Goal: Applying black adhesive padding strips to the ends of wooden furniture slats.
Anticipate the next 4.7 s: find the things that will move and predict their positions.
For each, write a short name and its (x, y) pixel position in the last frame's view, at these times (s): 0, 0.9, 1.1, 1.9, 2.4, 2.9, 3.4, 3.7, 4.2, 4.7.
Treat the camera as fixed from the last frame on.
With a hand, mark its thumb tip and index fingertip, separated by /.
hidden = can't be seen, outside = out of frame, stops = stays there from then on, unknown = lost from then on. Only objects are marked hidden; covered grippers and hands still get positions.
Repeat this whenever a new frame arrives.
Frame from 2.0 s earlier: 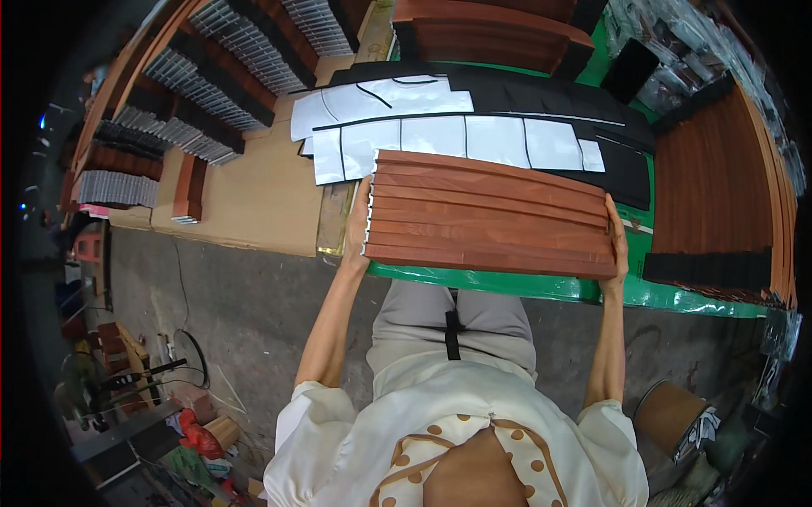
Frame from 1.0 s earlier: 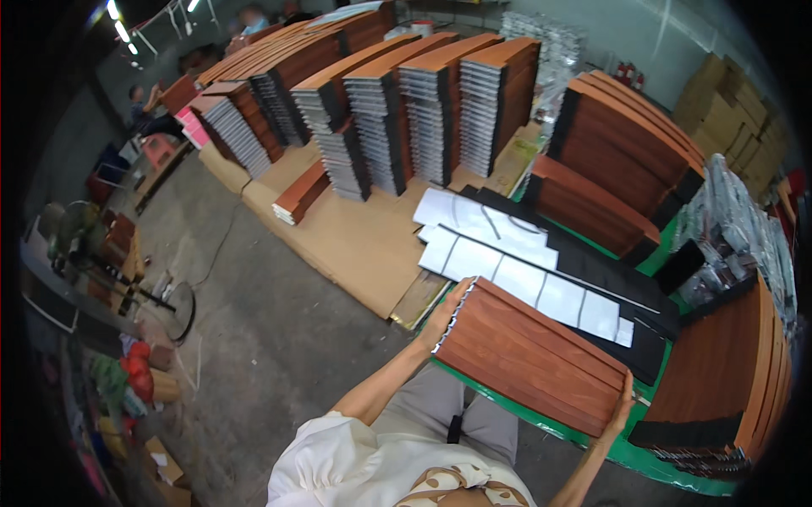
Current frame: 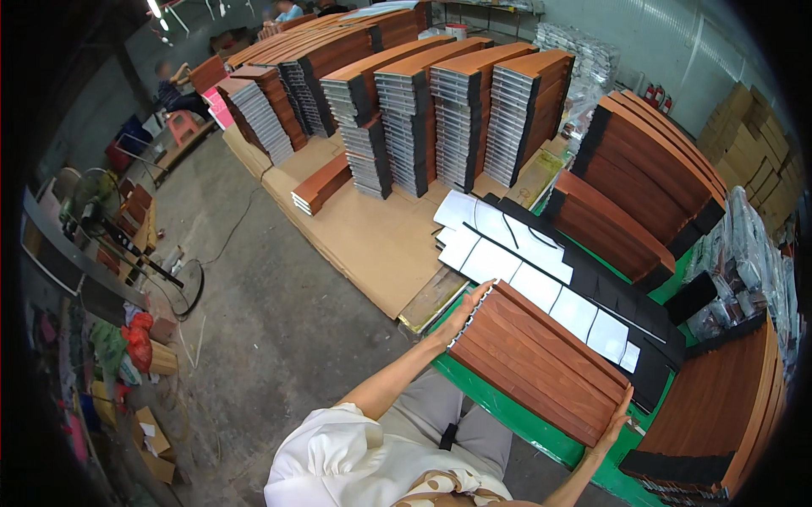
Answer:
bundle of reddish wooden slats: (542, 361) (539, 359) (552, 368) (559, 391) (549, 386) (522, 419) (571, 374) (633, 249) (637, 201) (629, 202)
left hand: (465, 295)/(490, 281) (461, 288)/(485, 283) (455, 289)/(481, 282) (425, 289)/(447, 298) (439, 300)/(457, 306) (433, 333)/(445, 362) (450, 291)/(453, 318) (525, 181)/(523, 195) (562, 152)/(561, 158) (547, 140)/(548, 150)
right hand: (634, 417)/(631, 387) (636, 412)/(633, 387) (652, 420)/(646, 392) (630, 422)/(629, 399) (628, 422)/(620, 402) (608, 456)/(573, 462) (652, 435)/(624, 420) (711, 330)/(687, 323) (711, 253)/(694, 252) (709, 234)/(682, 241)

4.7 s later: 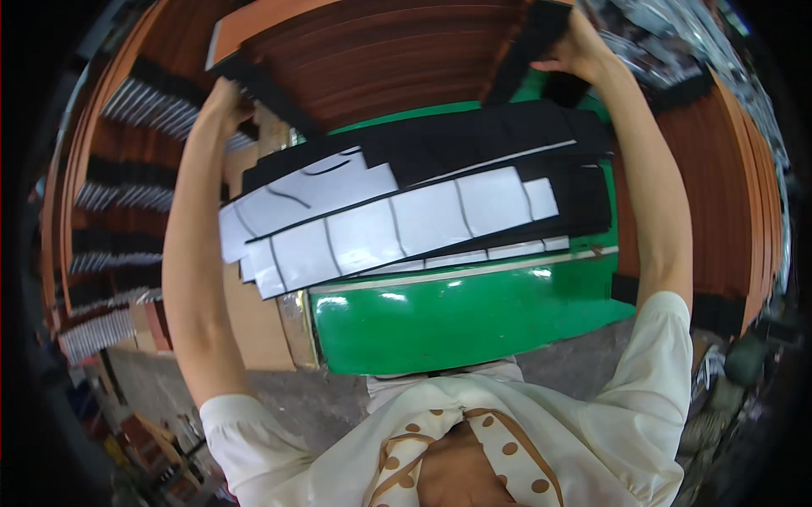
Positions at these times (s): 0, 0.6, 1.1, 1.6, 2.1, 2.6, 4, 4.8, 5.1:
notched reddish wooden slat: (156, 324) (156, 324) (156, 324) (154, 307) (226, 402) (470, 341) (492, 312) stops
small black adhesive pad: hidden hidden hidden hidden hidden hidden (568, 139) (525, 347) (562, 325)
left hand: (239, 58)/(256, 60) (235, 128)/(250, 121) (199, 343)/(178, 339) (171, 319)/(147, 317) (259, 463)/(255, 436) (385, 370)/(381, 342) (526, 233)/(531, 206) (521, 354)/(521, 337) (532, 359)/(535, 328)
right hand: outside/(520, 11) (562, 78)/(546, 76) (460, 304)/(453, 297) (458, 339)/(452, 333) (367, 412)/(350, 415) (468, 339)/(457, 337) (568, 144)/(562, 141) (531, 357)/(535, 344) (564, 332)/(567, 318)

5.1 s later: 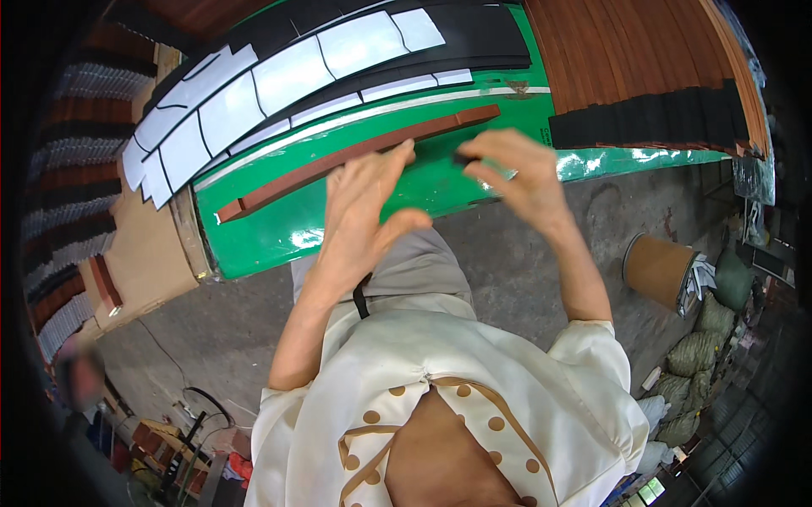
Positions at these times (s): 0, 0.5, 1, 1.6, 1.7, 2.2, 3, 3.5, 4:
notched reddish wooden slat: (353, 155) (358, 153) (359, 154) (362, 153) (360, 154) (366, 151) (348, 159) (349, 159) (297, 176)
small black adhesive pad: (463, 158) (469, 115) (464, 117) (463, 116) (459, 114) (473, 109) (472, 118) (472, 112) (468, 108)
left hand: (427, 209)/(417, 160) (457, 129)/(448, 111) (457, 128)/(448, 111) (460, 126)/(451, 109) (459, 124)/(452, 108) (458, 120)/(453, 106) (458, 129)/(470, 114) (392, 169)/(401, 145) (172, 224)/(163, 209)
right hand: (470, 170)/(467, 147) (483, 120)/(476, 104) (478, 121)/(471, 107) (476, 119)/(470, 104) (477, 117)/(469, 102) (489, 107)/(486, 94) (485, 101)/(486, 88) (534, 93)/(537, 80) (278, 74)/(275, 65)

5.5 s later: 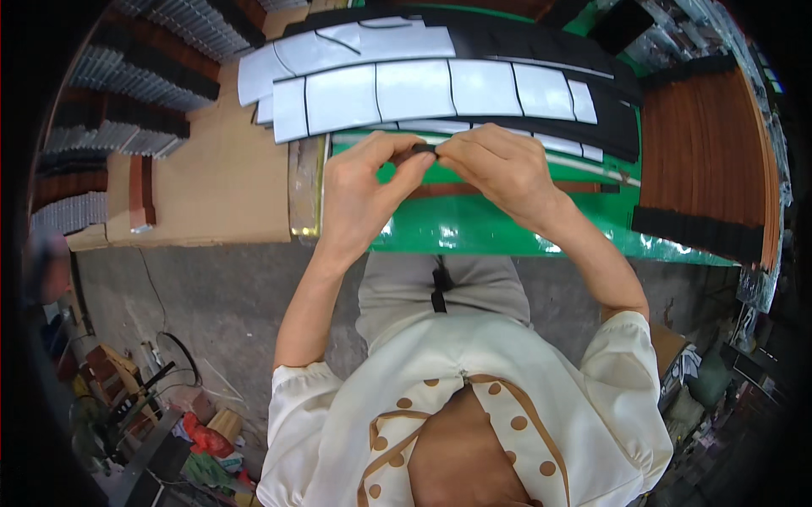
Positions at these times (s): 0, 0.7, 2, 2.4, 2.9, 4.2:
small black adhesive pad: (609, 188) (609, 188) (609, 188) (609, 188) (607, 181) (585, 214)
small black adhesive pad: (425, 151) (425, 193) (413, 190) (426, 195) (419, 208) (406, 238)
left hand: (419, 162)/(414, 145) (398, 209)/(383, 176) (409, 202)/(399, 181) (403, 203)/(409, 186) (401, 224)/(410, 201) (129, 224)/(125, 220)
right hand: (452, 162)/(450, 152) (439, 208)/(435, 188) (429, 200)/(422, 183) (442, 204)/(434, 182) (522, 209)/(520, 169) (281, 493)/(284, 454)

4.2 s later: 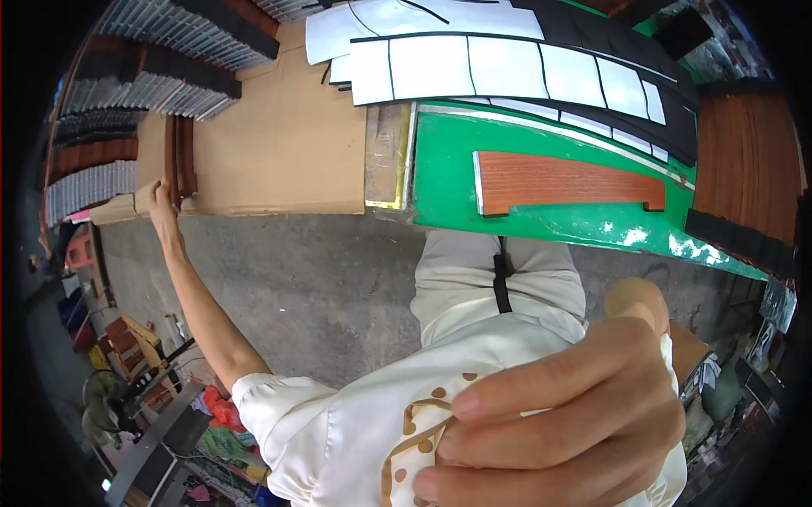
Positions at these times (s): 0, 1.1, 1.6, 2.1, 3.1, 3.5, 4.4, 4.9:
notched reddish wooden slat: (171, 158) (626, 197) (636, 188) (636, 188) (636, 188) (636, 188) (612, 183) (608, 184)
small black adhesive pad: hidden hidden hidden (630, 73) (664, 177) (659, 241) (673, 196) (668, 195)
left hand: (164, 185)/(159, 181) (536, 195)/(526, 171) (586, 155)/(586, 119) (629, 149)/(634, 111) (662, 188)/(654, 176) (647, 240)/(662, 216) (659, 202)/(662, 187) (659, 200)/(662, 187)
right hand: outside/(450, 478) (629, 206)/(637, 187) (660, 159)/(670, 135) (634, 85)/(636, 80) (671, 194)/(681, 185) (657, 251)/(667, 233) (679, 205)/(680, 192) (674, 205)/(676, 192)

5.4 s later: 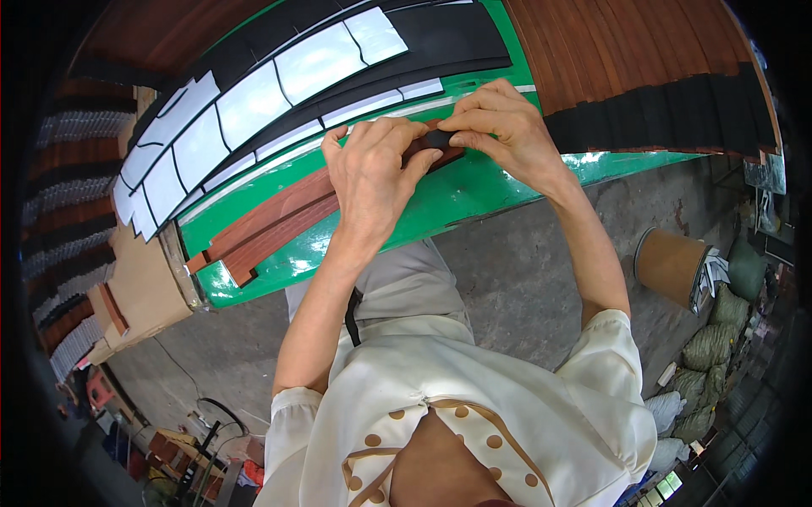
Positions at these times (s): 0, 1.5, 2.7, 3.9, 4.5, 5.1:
notched reddish wooden slat: (326, 194) (330, 197) (296, 210) (294, 207) (298, 205) (313, 191)
small black adhesive pad: hidden hidden (209, 44) (219, 246) stops
left hand: (430, 153)/(422, 134) (436, 171)/(436, 134) (197, 119)/(195, 104) (220, 260)/(203, 244) (222, 259)/(208, 245) (214, 268)/(205, 256)
right hand: (455, 144)/(447, 122) (498, 108)/(493, 86) (210, 43)/(214, 46) (230, 251)/(212, 239) (229, 252)/(212, 241) (255, 245)/(221, 235)

